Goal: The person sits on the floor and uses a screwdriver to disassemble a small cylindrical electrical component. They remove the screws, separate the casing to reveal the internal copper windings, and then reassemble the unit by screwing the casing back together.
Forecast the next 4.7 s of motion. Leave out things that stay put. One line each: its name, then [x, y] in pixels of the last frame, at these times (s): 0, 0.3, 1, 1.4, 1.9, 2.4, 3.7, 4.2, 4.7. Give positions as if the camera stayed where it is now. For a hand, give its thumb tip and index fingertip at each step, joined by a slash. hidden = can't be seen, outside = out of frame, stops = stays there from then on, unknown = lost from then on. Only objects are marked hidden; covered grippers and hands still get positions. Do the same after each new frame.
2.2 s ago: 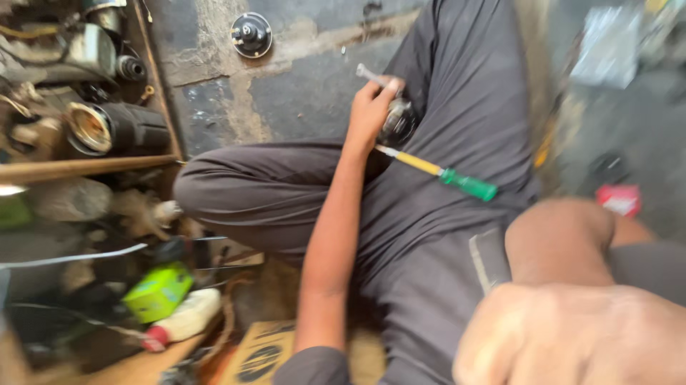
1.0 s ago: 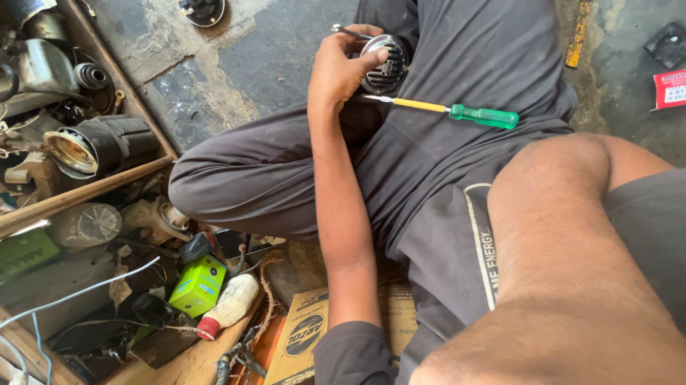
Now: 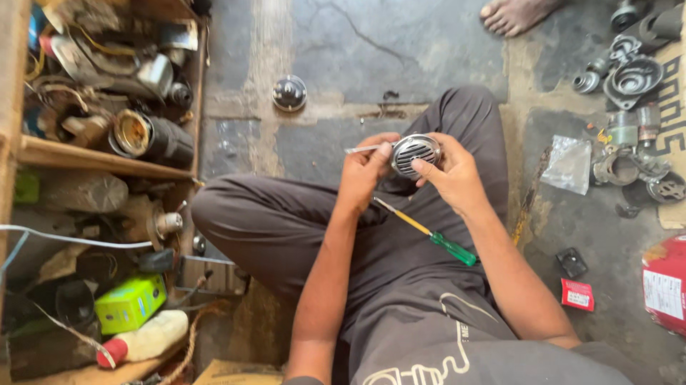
round chrome horn with slotted grille: [416, 156] [411, 168] [399, 182] [393, 193] [392, 190] [395, 189] [400, 190] stops
green-handled screwdriver with yellow shaft: [429, 233] [429, 233] [429, 233] [429, 233] [429, 233] [429, 233] [439, 248] [430, 247] [432, 246]
small silver wrench: [366, 149] [358, 153] [361, 176] [367, 198] [369, 196] [371, 189] hidden hidden hidden
left hand: [388, 144]/[397, 136] [380, 154]/[388, 149] [379, 184]/[380, 179] [365, 206]/[377, 193] [365, 193]/[374, 189] [369, 189]/[377, 187] [385, 197]/[381, 190] [390, 202]/[390, 197] [391, 200]/[388, 197]
right hand: [417, 164]/[424, 140] [411, 182]/[414, 156] [397, 195]/[395, 172] [395, 203]/[391, 179] [394, 200]/[388, 176] [398, 197]/[393, 176] [451, 264]/[446, 239] [441, 261]/[436, 241] [443, 257]/[433, 244]

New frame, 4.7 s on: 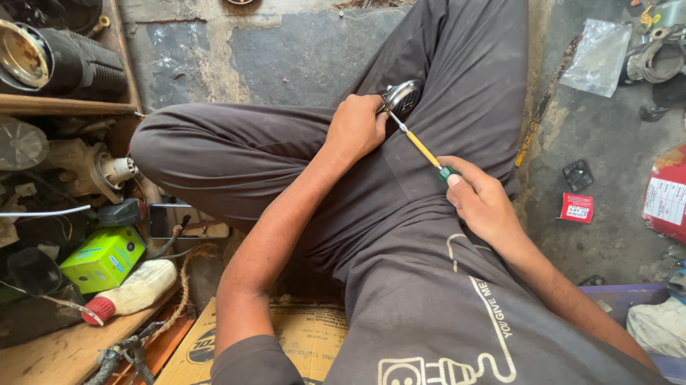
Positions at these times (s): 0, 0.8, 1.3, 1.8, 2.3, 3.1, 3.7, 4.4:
round chrome horn with slotted grille: [402, 99] [406, 94] [410, 87] [411, 89] [410, 88] [415, 87] stops
green-handled screwdriver with yellow shaft: [437, 165] [449, 154] [449, 127] [455, 129] [447, 120] [466, 154] [472, 131] [475, 120]
left hand: [386, 112]/[381, 108] [393, 111]/[387, 109] [398, 101]/[390, 100] [397, 105]/[390, 103] [398, 105]/[391, 102] [403, 110]/[396, 110] [407, 102]/[396, 100] [407, 103]/[400, 102]
right hand: [451, 177]/[438, 162] [457, 164]/[440, 155] [468, 157]/[459, 131] [462, 144]/[453, 128] [472, 142]/[453, 124] [483, 154]/[457, 148] [480, 125]/[460, 130] [497, 118]/[482, 112]

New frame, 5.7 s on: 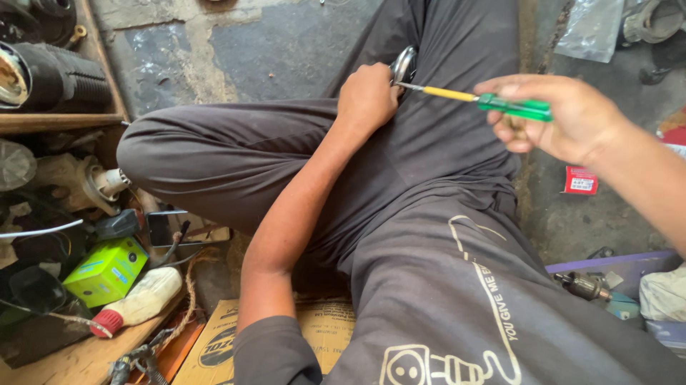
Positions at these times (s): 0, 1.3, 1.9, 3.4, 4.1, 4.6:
green-handled screwdriver with yellow shaft: [473, 98] [454, 118] [445, 122] [440, 128] [444, 126] [444, 115]
left hand: [399, 88]/[387, 86] [386, 96]/[378, 91] [375, 94]/[374, 93] [375, 80]/[377, 93] [378, 84]/[377, 91] [373, 81]/[375, 88]
right hand: [485, 110]/[475, 105] [477, 142]/[498, 113] [469, 151]/[465, 137] [462, 161]/[455, 146] [469, 161]/[458, 145] [468, 132]/[488, 108]

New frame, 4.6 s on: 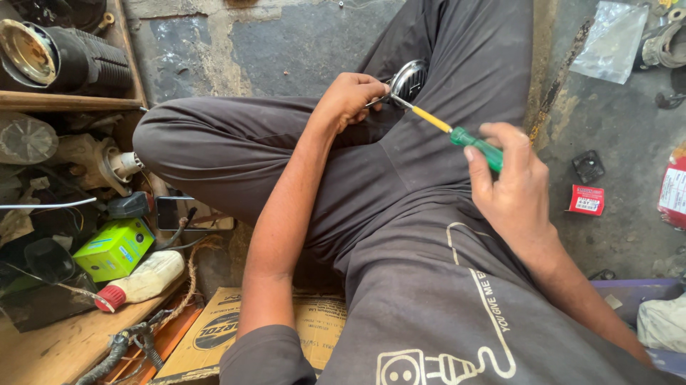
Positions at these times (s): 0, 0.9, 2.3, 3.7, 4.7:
round chrome horn with slotted grille: [408, 82] [402, 90] [361, 8] [400, 52] [412, 83]
green-handled screwdriver with yellow shaft: [448, 129] [500, 78] [410, 27] [442, 38] [448, 68]
small silver wrench: [376, 101] [374, 90] [274, 18] [349, 45] hidden
left hand: [385, 87]/[386, 94] [377, 72]/[384, 80] [284, 10]/[286, 9] [349, 48]/[363, 34] [372, 90]/[375, 71]
right hand: [470, 148]/[491, 126] [405, 89]/[394, 63] [351, 28]/[350, 22] [404, 53]/[411, 31] [417, 83]/[423, 60]

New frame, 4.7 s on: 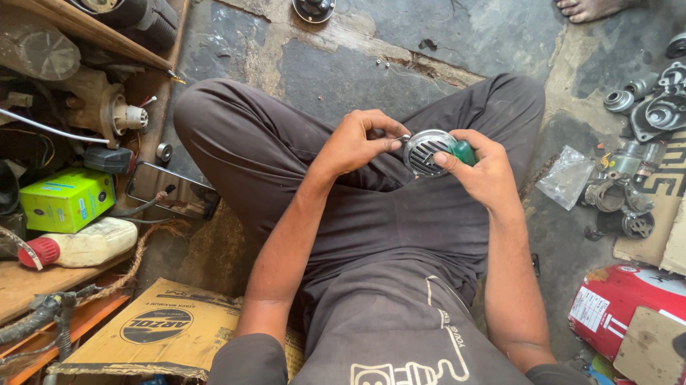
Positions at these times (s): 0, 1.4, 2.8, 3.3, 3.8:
round chrome horn with slotted grille: [431, 154] [435, 158] [414, 158] [413, 157] [404, 144]
green-handled screwdriver with yellow shaft: [463, 154] [467, 149] [443, 149] [442, 147] [429, 130]
left hand: [397, 146]/[405, 133] [401, 159]/[405, 158] [388, 160]/[389, 159] [388, 157]/[389, 164] [388, 150]/[382, 142]
right hand: [436, 156]/[444, 140] [444, 144]/[442, 143] [425, 147]/[424, 143] [426, 147]/[425, 144] [415, 131]/[416, 135]

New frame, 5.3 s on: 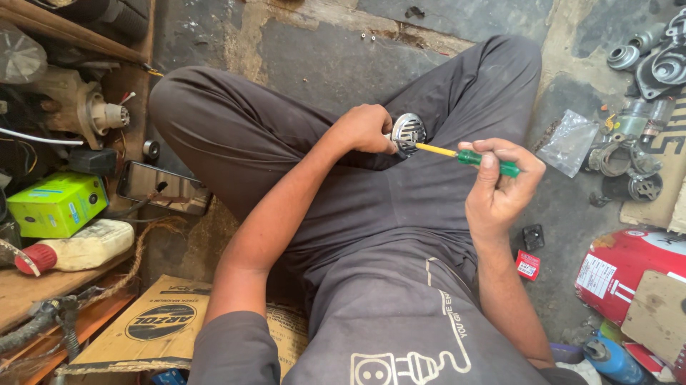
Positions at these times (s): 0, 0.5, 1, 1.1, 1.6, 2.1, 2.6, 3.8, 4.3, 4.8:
green-handled screwdriver with yellow shaft: [454, 154] [453, 166] [442, 154] [442, 152] [418, 140] [434, 146] [442, 145] [440, 149] [443, 145] [439, 139]
left hand: [392, 152]/[384, 134] [401, 154]/[387, 145] [403, 157]/[388, 144] [404, 157]/[388, 143] [406, 155]/[393, 140] [404, 154]/[393, 140] [403, 153]/[390, 140] [400, 154]/[383, 142] [399, 155]/[383, 142] [393, 159]/[383, 140]
right hand: [488, 155]/[506, 152] [469, 181]/[485, 177] [448, 167]/[459, 161] [447, 163]/[459, 161] [444, 156]/[454, 145] [445, 163]/[454, 153] [453, 138]/[477, 120] [457, 164]/[465, 148] [422, 138]/[434, 133] [420, 144]/[428, 137]

